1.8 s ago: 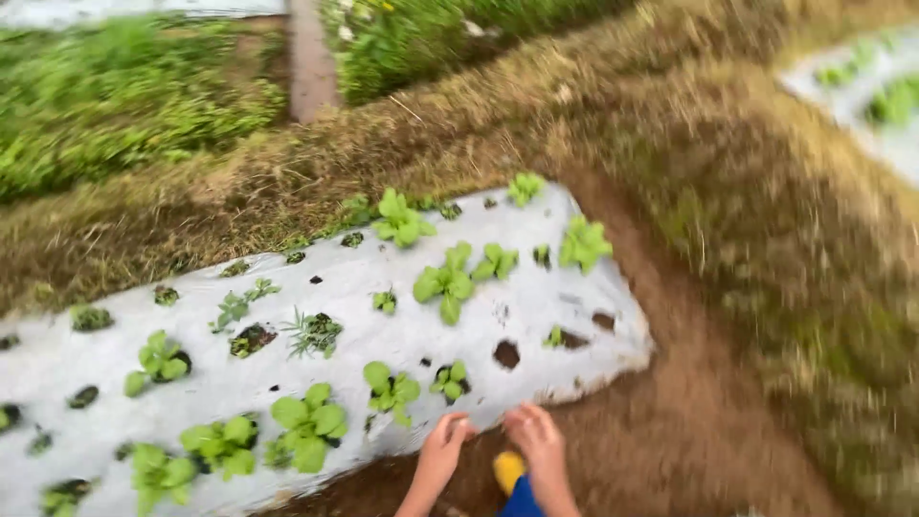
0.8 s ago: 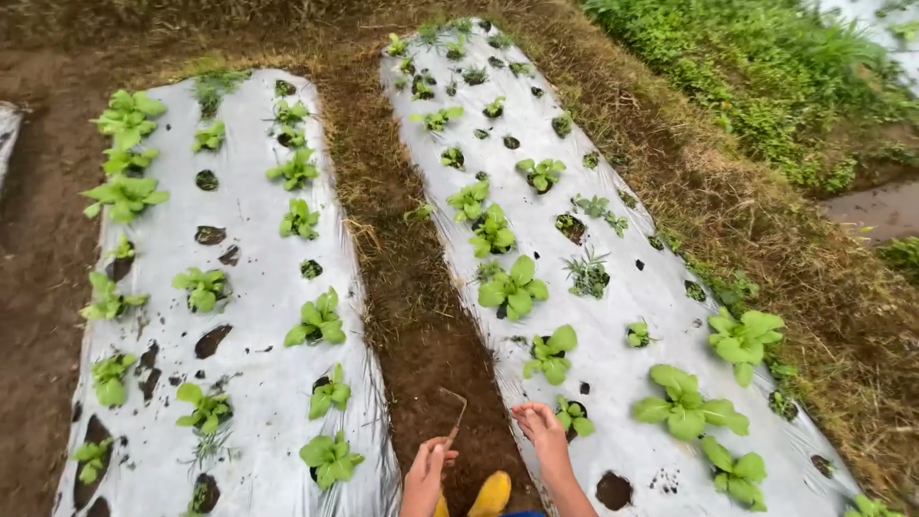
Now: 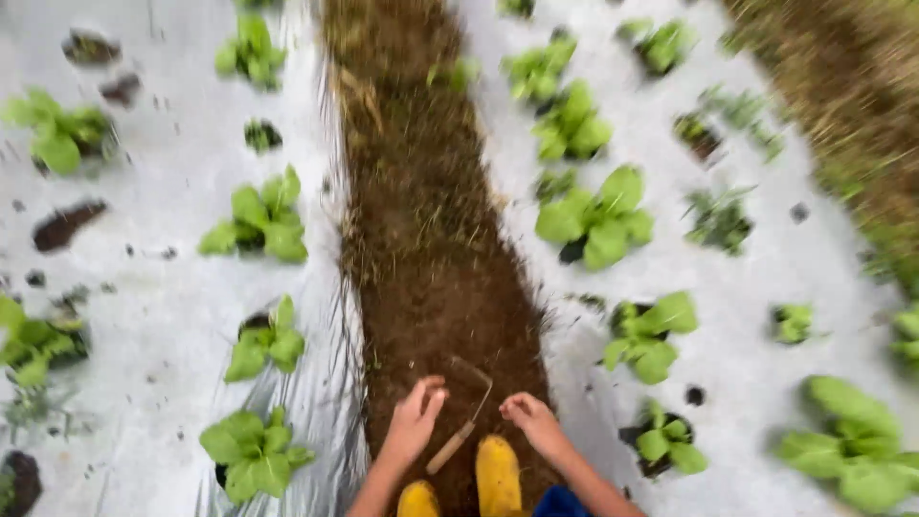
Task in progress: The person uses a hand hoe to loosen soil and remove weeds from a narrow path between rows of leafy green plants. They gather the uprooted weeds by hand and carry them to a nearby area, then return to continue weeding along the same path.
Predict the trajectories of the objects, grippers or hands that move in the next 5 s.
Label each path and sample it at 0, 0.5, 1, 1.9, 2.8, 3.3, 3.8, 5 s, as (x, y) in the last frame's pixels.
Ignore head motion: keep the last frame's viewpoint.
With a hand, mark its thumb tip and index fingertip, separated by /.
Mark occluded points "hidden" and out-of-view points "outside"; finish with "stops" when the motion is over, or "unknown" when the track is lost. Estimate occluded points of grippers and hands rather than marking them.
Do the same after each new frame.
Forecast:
hand hoe with wooden handle: (475, 414) (476, 412) (508, 326) (497, 223) (468, 214) (460, 204) (461, 202) (450, 186)
left hand: (441, 393)/(444, 386) (431, 394)/(433, 391) (456, 323)/(458, 323) (437, 229)/(441, 233) (431, 251)/(428, 245) (423, 241)/(419, 240) (425, 236)/(421, 234) (424, 245)/(423, 245)
right hand: (508, 404)/(504, 412) (459, 425)/(459, 430) (504, 338)/(500, 348) (498, 239)/(494, 257) (469, 242)/(464, 253) (462, 226)/(454, 241) (460, 232)/(455, 245) (447, 213)/(442, 229)

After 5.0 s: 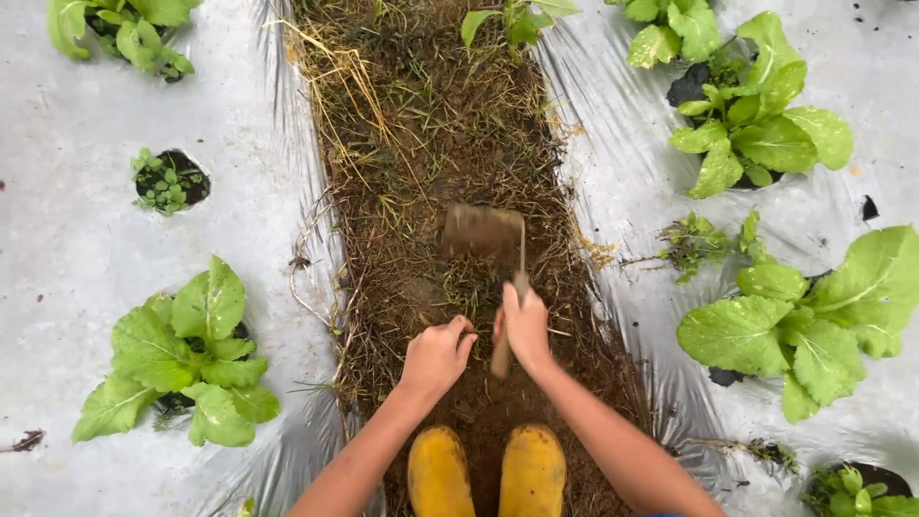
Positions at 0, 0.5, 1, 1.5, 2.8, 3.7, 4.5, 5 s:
hand hoe with wooden handle: (521, 263) (505, 300) (526, 321) (525, 312) (495, 311) (557, 284) (559, 282) (568, 303)
left hand: (471, 337)/(468, 332) (464, 339)/(460, 334) (463, 342)/(459, 336) (479, 364)/(474, 355) (480, 384)/(475, 374) (498, 377)/(494, 367) (504, 372)/(499, 357) (503, 372)/(499, 358)
right hand: (507, 285)/(501, 311) (499, 317)/(497, 343) (516, 341)/(524, 368) (523, 340)/(530, 361) (498, 329)/(511, 330) (548, 306)/(542, 332) (551, 308)/(546, 323) (551, 333)/(548, 351)

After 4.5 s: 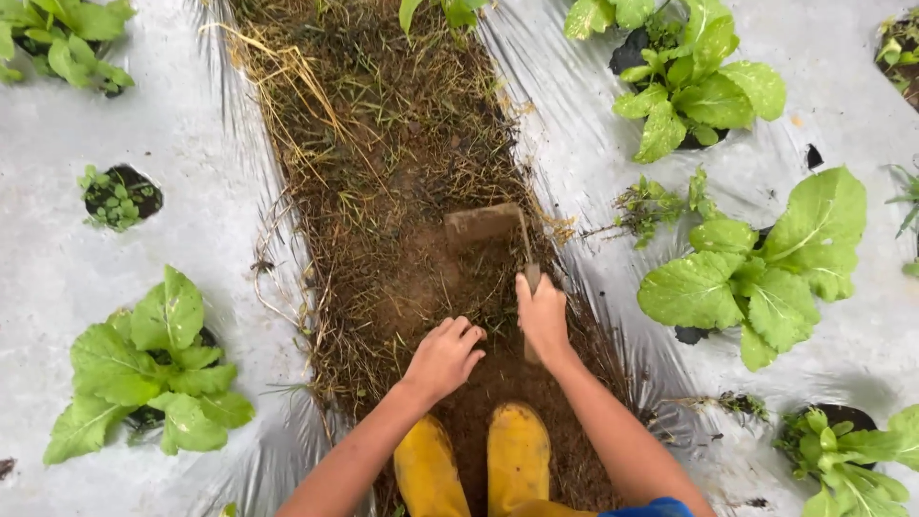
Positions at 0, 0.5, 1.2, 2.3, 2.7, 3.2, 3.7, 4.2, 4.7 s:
hand hoe with wooden handle: (528, 256) (539, 276) (556, 313) (563, 298) (561, 312) (564, 310) (569, 319) (573, 328) (617, 305)
left hand: (484, 351)/(478, 336) (483, 351)/(478, 338) (499, 332)/(480, 326) (495, 343)/(489, 330) (498, 353)/(493, 335) (494, 352)/(491, 338) (502, 353)/(511, 334) (512, 356)/(514, 346) (518, 363)/(510, 350)
right hand: (522, 282)/(520, 298) (525, 307)/(524, 325) (550, 334)/(548, 352) (558, 321)/(555, 340) (557, 325)/(557, 343) (559, 339)/(558, 356) (564, 341)/(568, 347) (567, 356)/(563, 372) (596, 336)/(589, 348)

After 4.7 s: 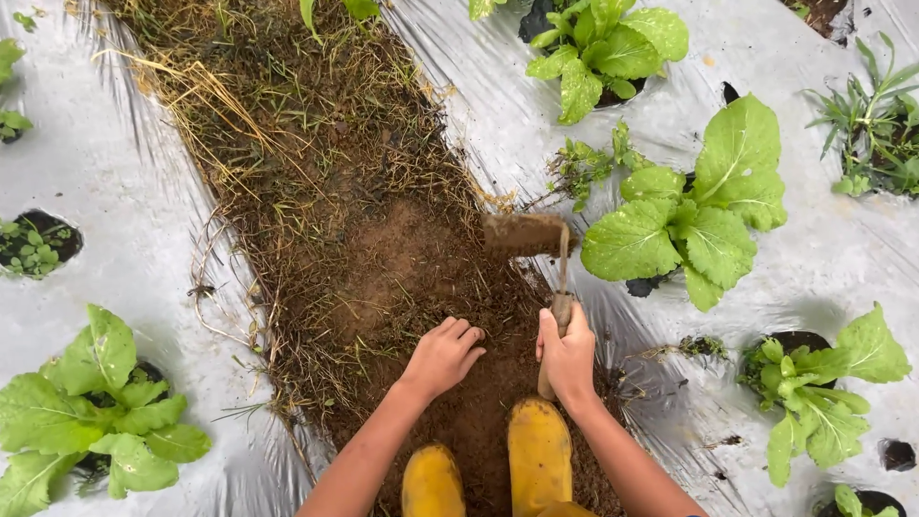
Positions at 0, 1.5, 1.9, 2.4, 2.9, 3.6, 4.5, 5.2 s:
hand hoe with wooden handle: (563, 276) (532, 268) (515, 283) (515, 311) (517, 331) (500, 292) (511, 328) (483, 241)
left hand: (484, 351)/(475, 340) (486, 344)/(476, 339) (472, 352)/(464, 344) (475, 363)/(471, 349) (470, 375)/(475, 353) (442, 380)/(440, 361) (433, 362)/(428, 346) (440, 369)/(435, 354)
right hand: (547, 310)/(543, 323) (523, 297)/(514, 317) (516, 309)/(512, 323) (515, 335)/(514, 361) (516, 356)/(516, 388) (496, 316)/(498, 350) (506, 348)/(511, 385) (478, 264)/(478, 299)

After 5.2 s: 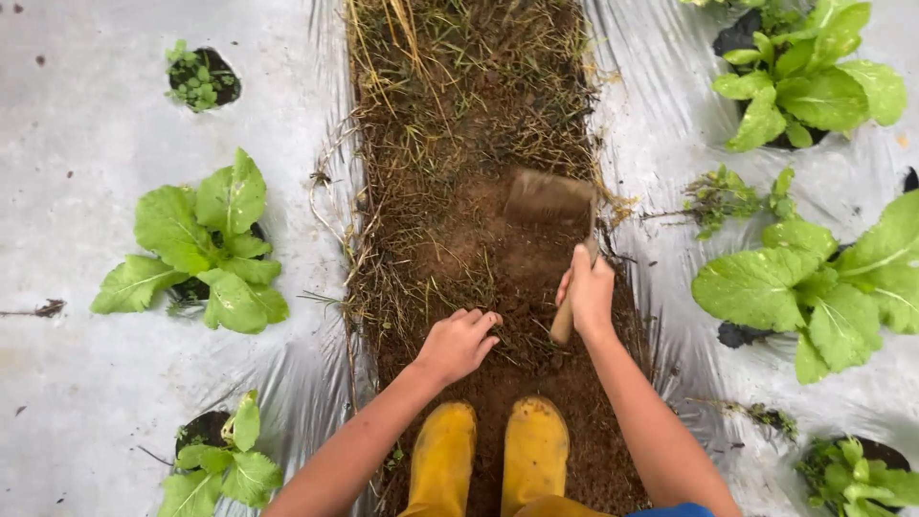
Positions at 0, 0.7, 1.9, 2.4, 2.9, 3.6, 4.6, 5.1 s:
hand hoe with wooden handle: (592, 231) (531, 277) (495, 278) (521, 280) (569, 334) (575, 298) (568, 291) (578, 300)
left hand: (495, 336)/(494, 320) (486, 346)/(483, 329) (498, 358)/(495, 342) (512, 352)/(507, 346) (523, 362)/(534, 344) (514, 388)/(499, 369) (540, 390)/(542, 369) (535, 393)/(539, 372)
right hand: (577, 251)/(564, 284) (526, 298)/(523, 330) (506, 302)/(518, 324) (528, 309)/(539, 335) (570, 356)/(578, 385) (575, 326)/(587, 361) (569, 318)/(581, 340) (583, 327)/(595, 354)

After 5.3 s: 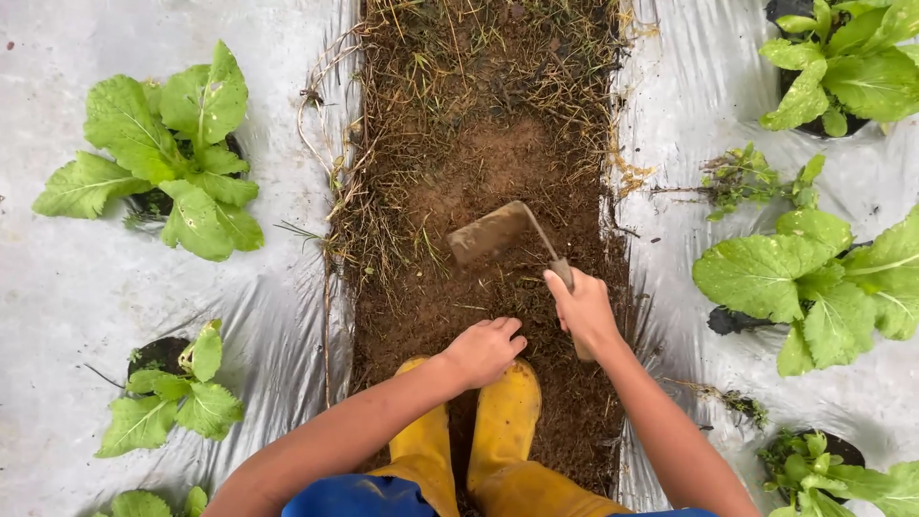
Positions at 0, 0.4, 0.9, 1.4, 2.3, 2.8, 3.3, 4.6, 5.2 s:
hand hoe with wooden handle: (550, 250) (552, 252) (571, 264) (496, 175) (517, 173) (509, 181) (510, 207) (484, 170) (505, 135)
left hand: (512, 364)/(519, 342) (511, 363)/(517, 342) (515, 350)/(512, 336) (413, 257)/(394, 236) (428, 288)/(406, 290) (426, 284)/(405, 282) (431, 280)/(414, 269) (386, 254)/(373, 228) (393, 235)/(388, 205)
right hand: (556, 281)/(557, 306) (552, 283)/(560, 317) (560, 291)/(551, 317) (489, 215)/(484, 237) (501, 206)/(495, 231) (493, 221)/(487, 240) (497, 243)/(493, 266) (484, 198)/(484, 226) (498, 160)/(486, 188)

